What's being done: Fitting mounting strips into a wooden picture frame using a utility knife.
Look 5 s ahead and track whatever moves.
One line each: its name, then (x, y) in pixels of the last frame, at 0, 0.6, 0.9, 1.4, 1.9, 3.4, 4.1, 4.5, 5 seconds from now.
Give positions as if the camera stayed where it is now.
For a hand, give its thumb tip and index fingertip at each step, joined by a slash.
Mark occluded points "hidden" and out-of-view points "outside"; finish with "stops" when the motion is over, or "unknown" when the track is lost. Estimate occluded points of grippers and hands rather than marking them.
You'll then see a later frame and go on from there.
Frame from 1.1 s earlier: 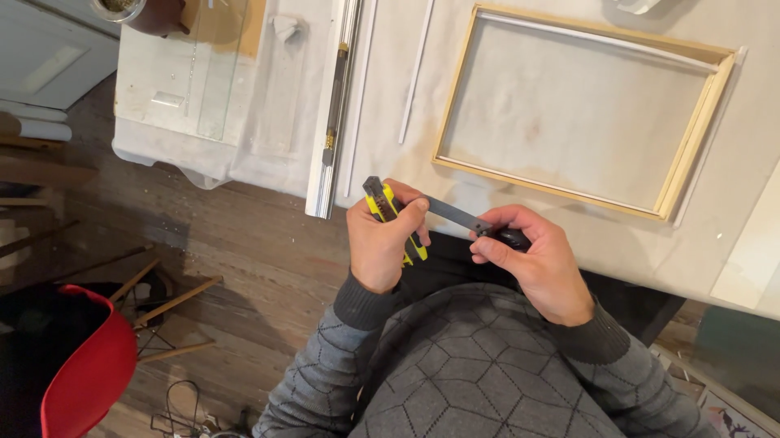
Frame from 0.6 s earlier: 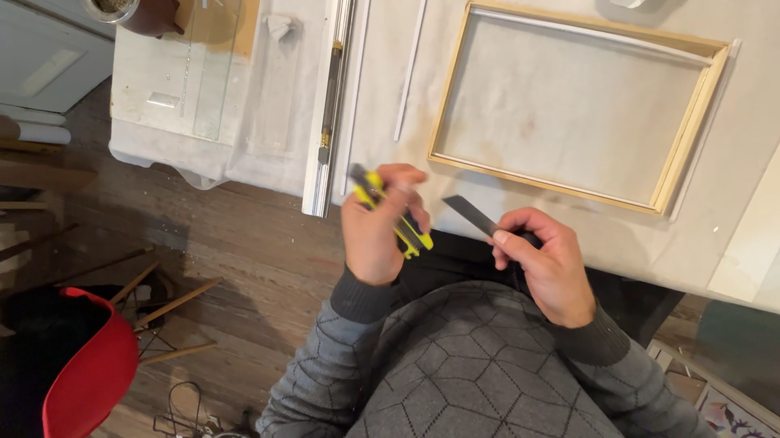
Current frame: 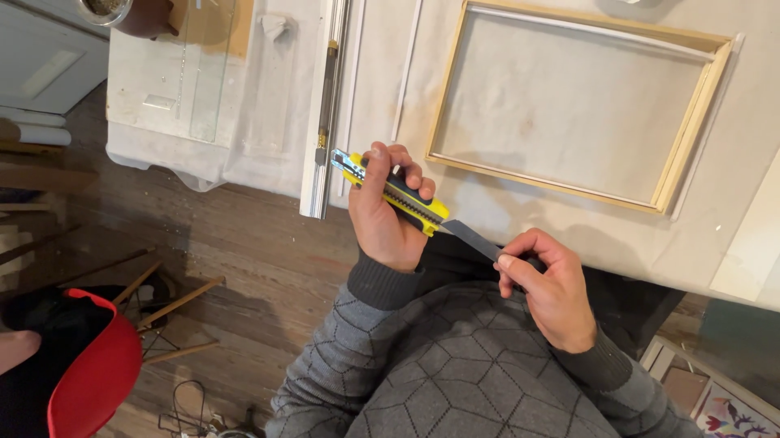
yellow and black utility knife: (392, 192) (434, 202) (437, 205) (464, 217) (469, 215) (428, 185) (432, 186) (438, 190) (467, 209)
gray snap-off blade with slider: (475, 241) (459, 225) (454, 225) (456, 212) (454, 203) (391, 159) (389, 155) (387, 157) hidden
black knife end cap: (533, 264) (524, 260) (523, 262) (528, 258) (524, 260) (504, 226) (494, 220) (494, 224) (544, 240)
left hand: (371, 148)/(388, 157) (435, 163)/(440, 170) (438, 165)/(443, 173) (472, 176)/(481, 192) (478, 176)/(486, 197) (412, 140)/(433, 166) (403, 139)/(431, 163) (411, 144)/(434, 165) (460, 171)/(474, 192)
right hand: (505, 259)/(505, 259) (504, 259)/(494, 246) (501, 274)/(491, 247) (502, 266)/(501, 236) (498, 256)/(496, 244) (508, 234)/(501, 209) (498, 230)/(507, 213) (497, 234)/(503, 211) (496, 247)/(504, 227)

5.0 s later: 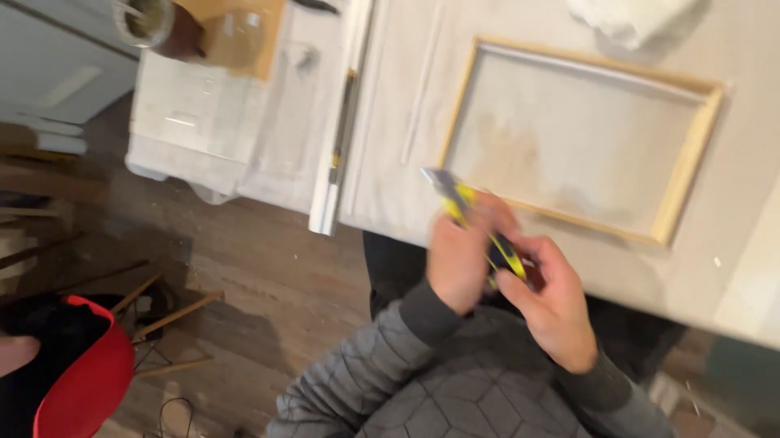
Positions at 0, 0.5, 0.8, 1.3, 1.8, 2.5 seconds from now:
yellow and black utility knife: (480, 231) (638, 238) (637, 232) outside outside (581, 169)
black knife end cap: (554, 266) (598, 283) (595, 275) (733, 301) (731, 311) hidden
left hand: (476, 194)/(489, 215) (430, 129)/(409, 126) (428, 135)/(418, 125) (453, 190)/(449, 175) (447, 197)/(449, 183) (475, 208)/(477, 191)
right hand: (507, 270)/(515, 251) (617, 266)/(626, 249) (615, 263)/(623, 247) (767, 281)/outside outside (609, 173)/(585, 155)

